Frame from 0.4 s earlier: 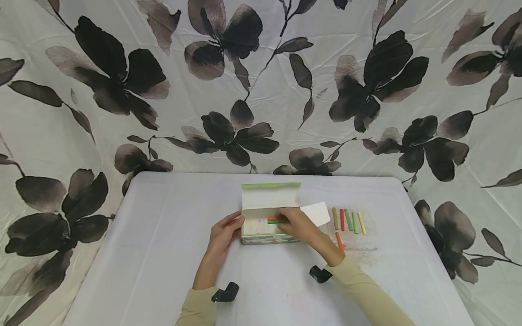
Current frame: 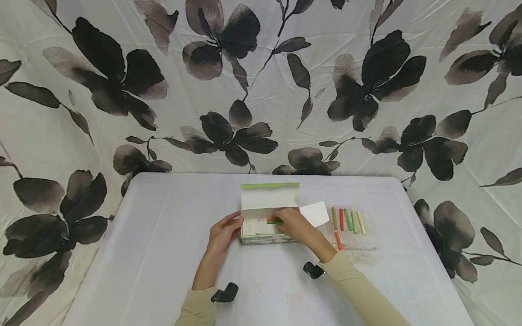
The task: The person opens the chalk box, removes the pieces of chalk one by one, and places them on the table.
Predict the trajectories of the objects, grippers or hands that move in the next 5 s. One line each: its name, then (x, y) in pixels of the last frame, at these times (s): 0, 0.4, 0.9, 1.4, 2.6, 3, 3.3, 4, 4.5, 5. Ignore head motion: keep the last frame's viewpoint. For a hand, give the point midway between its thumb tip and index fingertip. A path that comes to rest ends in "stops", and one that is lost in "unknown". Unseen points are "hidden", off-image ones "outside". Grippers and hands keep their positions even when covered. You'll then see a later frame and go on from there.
green chalk stick: (274, 223) (274, 223) (275, 226) (276, 225) (317, 208) (335, 211) (342, 219) (348, 242) stops
right hand: (266, 222) (266, 223) (268, 227) (268, 225) (308, 204) (326, 208) (333, 214) (338, 237) (337, 240) (339, 223)

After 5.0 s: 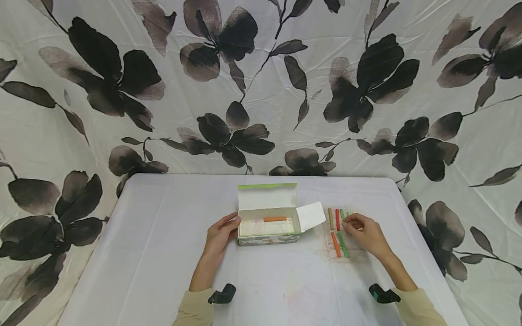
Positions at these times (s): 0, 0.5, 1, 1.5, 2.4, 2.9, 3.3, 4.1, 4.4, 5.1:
light orange chalk stick: (276, 219) (276, 219) (276, 219) (276, 219) (276, 219) (270, 220) (271, 220) (271, 220) (276, 212) (303, 209)
right hand: (335, 223) (323, 206) (296, 204) (274, 214) (262, 222) (263, 224) (262, 223) (260, 223) (266, 214) (292, 202)

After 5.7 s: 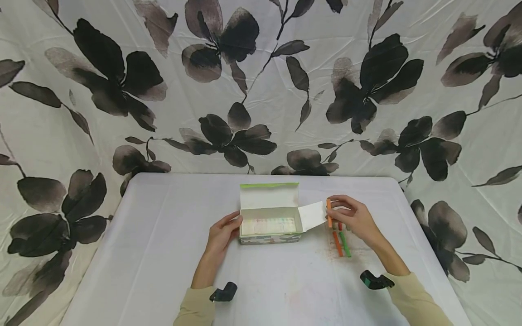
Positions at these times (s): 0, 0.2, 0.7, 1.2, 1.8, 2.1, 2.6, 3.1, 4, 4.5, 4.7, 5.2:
light orange chalk stick: (329, 214) (337, 217) (348, 232) (351, 245) stops
right hand: (319, 205) (327, 208) (339, 223) (341, 235) (341, 224) (338, 214) (323, 201) (294, 204) (263, 226) (260, 231) stops

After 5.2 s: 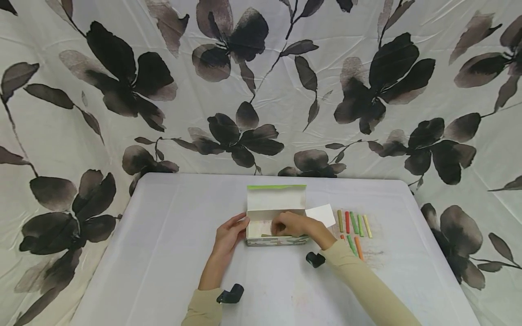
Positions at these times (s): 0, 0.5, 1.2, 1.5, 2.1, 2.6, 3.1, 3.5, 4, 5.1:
olive-brown chalk stick: hidden (275, 225) (306, 214) (321, 213) (350, 221) (364, 237) (369, 252) (368, 250) stops
right hand: (268, 233) (270, 225) (296, 214) (312, 213) (340, 219) (354, 234) (357, 250) (358, 248) (356, 230) (324, 202)

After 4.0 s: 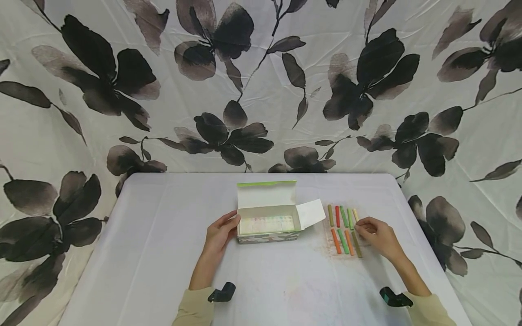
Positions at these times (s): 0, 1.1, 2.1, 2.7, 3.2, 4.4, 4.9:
bright orange chalk stick: hidden hidden hidden hidden hidden (268, 217) (287, 211)
right hand: (347, 225) (315, 199) (269, 212) (255, 227) (253, 234) (260, 218) (276, 209)

